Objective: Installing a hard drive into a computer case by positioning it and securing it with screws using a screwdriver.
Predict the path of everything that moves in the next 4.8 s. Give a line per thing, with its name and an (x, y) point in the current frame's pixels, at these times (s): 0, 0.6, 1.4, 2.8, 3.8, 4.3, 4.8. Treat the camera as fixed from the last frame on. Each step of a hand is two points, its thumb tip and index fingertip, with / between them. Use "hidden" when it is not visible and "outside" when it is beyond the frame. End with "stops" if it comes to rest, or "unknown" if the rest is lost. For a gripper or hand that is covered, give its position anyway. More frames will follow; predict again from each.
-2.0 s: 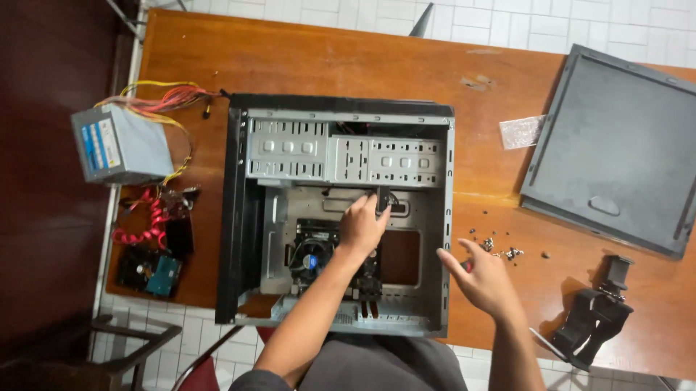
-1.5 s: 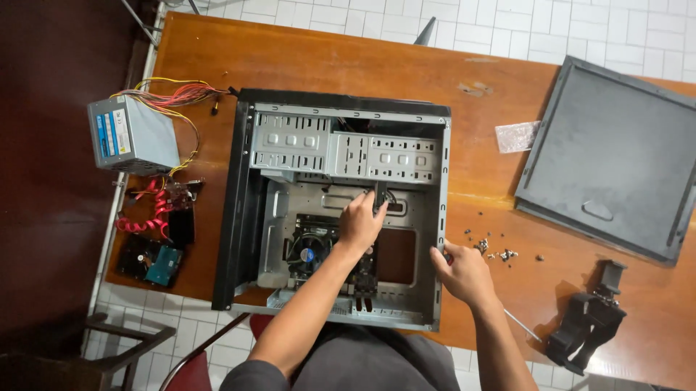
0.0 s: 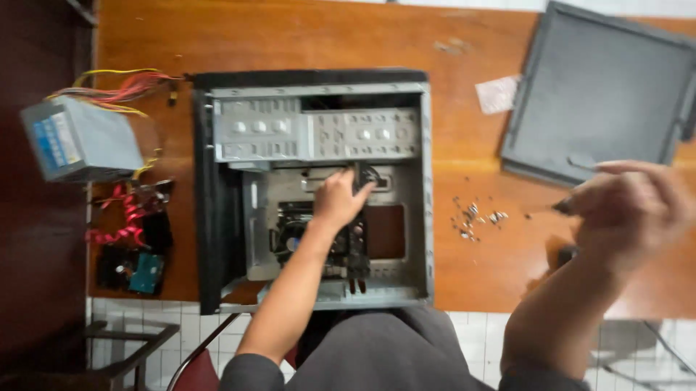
red-handled screwdriver: (568, 206) hidden hidden hidden hidden (504, 344) (507, 344)
hard drive with blue circuit board: (130, 270) (130, 270) (136, 268) (143, 298) (438, 297) (474, 305) (483, 296)
left hand: (374, 184)/(355, 182) (382, 226)/(362, 220) (164, 283)/(145, 289) (141, 291)/(128, 323) (431, 358)/(423, 293) (447, 365)/(455, 296) (377, 208)/(376, 190)
right hand: (633, 181)/(601, 172) (449, 284)/(475, 312) (441, 287)/(461, 309) (438, 279)/(454, 297) (492, 308)/(479, 303) (513, 298)/(505, 309) (524, 301)/(516, 310)

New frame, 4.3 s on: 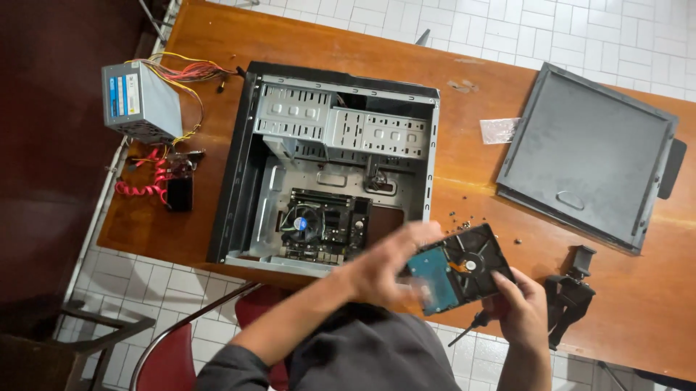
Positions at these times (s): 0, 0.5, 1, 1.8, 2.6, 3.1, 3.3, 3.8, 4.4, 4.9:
red-handled screwdriver: (483, 317) (485, 324) (483, 323) (491, 319) (456, 290) (437, 276) (437, 279) (439, 283) (435, 264) (446, 270)
hard drive with blue circuit board: (459, 269) (468, 280) (461, 280) (459, 275) (384, 204) (398, 192) (397, 191) (396, 187) (384, 207) (406, 227)
left hand: (430, 295)/(444, 238) (381, 210)/(383, 195) (373, 212)/(375, 210) (403, 222)/(392, 199) (388, 232)/(370, 200) (403, 211)/(388, 201) (401, 208)/(388, 200) (400, 207)/(389, 195) (384, 212)/(391, 217) (411, 262)/(386, 207)
right hand: (495, 275)/(487, 287) (505, 284)/(496, 295) (499, 283)/(490, 288) (497, 276)/(493, 291) (423, 253)/(430, 245) (410, 256)/(411, 250) (409, 257)/(410, 253) (411, 257)/(411, 252) (410, 256)/(411, 249) (412, 273)/(424, 240)

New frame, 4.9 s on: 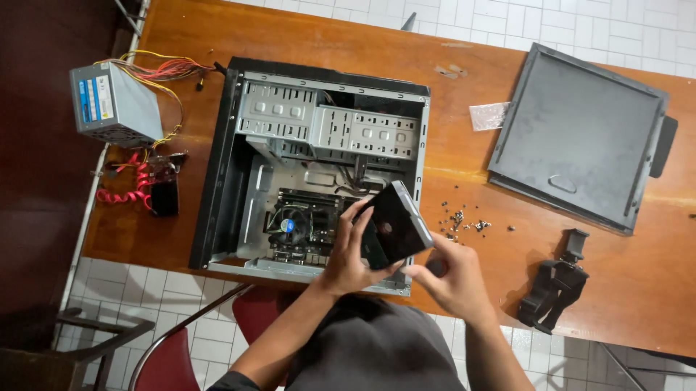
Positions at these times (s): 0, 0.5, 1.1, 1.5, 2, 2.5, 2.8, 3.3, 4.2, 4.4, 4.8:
red-handled screwdriver: (437, 267) (452, 255) (451, 282) (423, 255) stops
hard drive with blue circuit board: (393, 226) (432, 224) (345, 211) (374, 194) (377, 183) (376, 181) (377, 175) (378, 169) (378, 161) stops
left hand: (401, 260)/(371, 206) (386, 287)/(390, 216) (346, 227)/(331, 246) (378, 216)/(366, 222) (381, 206)/(373, 208) (380, 203)/(371, 203) (383, 198)/(371, 193) (390, 195)/(379, 179) (385, 185)/(375, 163) stops
right hand: (403, 272)/(413, 237) (463, 198)/(459, 217) (427, 238)/(419, 228) (401, 250)/(402, 225) (403, 250)/(400, 231) (403, 252)/(400, 229) (402, 250)/(400, 228) (405, 250)/(400, 243) (403, 251)/(403, 253) stops

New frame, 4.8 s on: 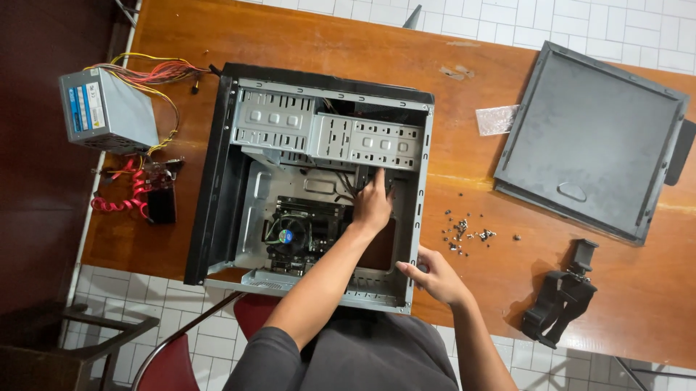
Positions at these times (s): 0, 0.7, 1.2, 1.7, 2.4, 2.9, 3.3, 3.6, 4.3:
open computer case: (312, 188) (312, 188) (316, 184) (325, 221) stops
left hand: (392, 190)/(382, 169) (395, 194)/(382, 168) (362, 280)/(356, 264) (386, 331)/(388, 320) (392, 267)/(383, 277) (391, 272)/(389, 273) (394, 273)/(387, 273) (392, 273)/(386, 267) (391, 272)/(385, 264)
right hand: (405, 265)/(403, 265) (404, 266)/(403, 265) (400, 272)/(414, 262) (421, 312)/(440, 309) (456, 252)/(466, 257) (465, 258)/(472, 256) (467, 259)/(479, 257) (467, 258)/(469, 259) (461, 253)/(466, 252)

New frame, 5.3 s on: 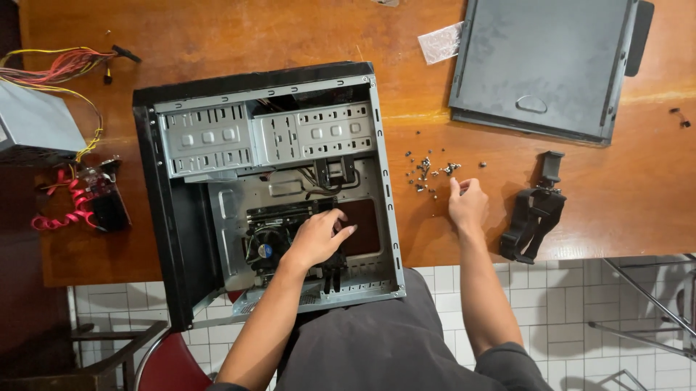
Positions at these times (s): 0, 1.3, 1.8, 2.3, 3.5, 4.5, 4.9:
red-handled screwdriver: hidden hidden hidden (531, 219) (465, 208) (448, 178) (474, 150)
small screw: (458, 185) (389, 247) (370, 241) (357, 256) (351, 246) (350, 228) (352, 173)
left hand: (350, 228)/(345, 221) (397, 260)/(383, 252) (367, 240)/(370, 237) (353, 258)/(342, 252) (353, 254)/(352, 248) (337, 234)/(340, 217) (363, 184)/(340, 164)
right hand: (452, 181)/(459, 188) (393, 248)/(405, 258) (372, 244)/(372, 253) (672, 242)/(662, 242) (570, 172)/(551, 166) (491, 157)/(478, 151) (522, 136)/(521, 125)

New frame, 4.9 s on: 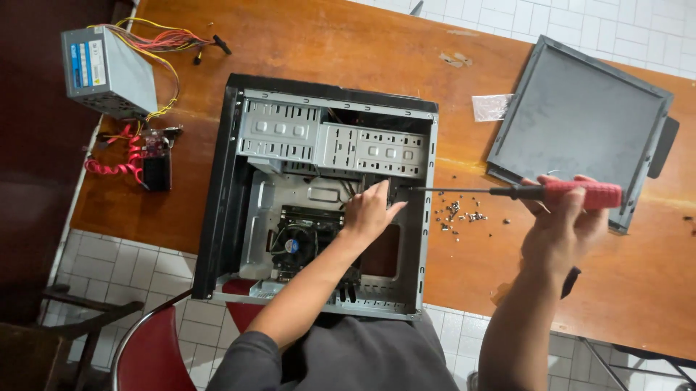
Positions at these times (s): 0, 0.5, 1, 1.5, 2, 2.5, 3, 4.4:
red-handled screwdriver: (527, 193) (483, 154) (474, 150) (461, 152) (434, 141) (439, 147) stops
small screw: (409, 189) (399, 164) (395, 163) (393, 163) (393, 168) stops
right hand: (577, 189)/(575, 181) (503, 148)/(518, 136) (480, 147)/(499, 127) (458, 153)/(479, 132) (437, 146)/(451, 117) (445, 152)/(456, 125) (436, 159)/(453, 135) (439, 155)/(458, 136)

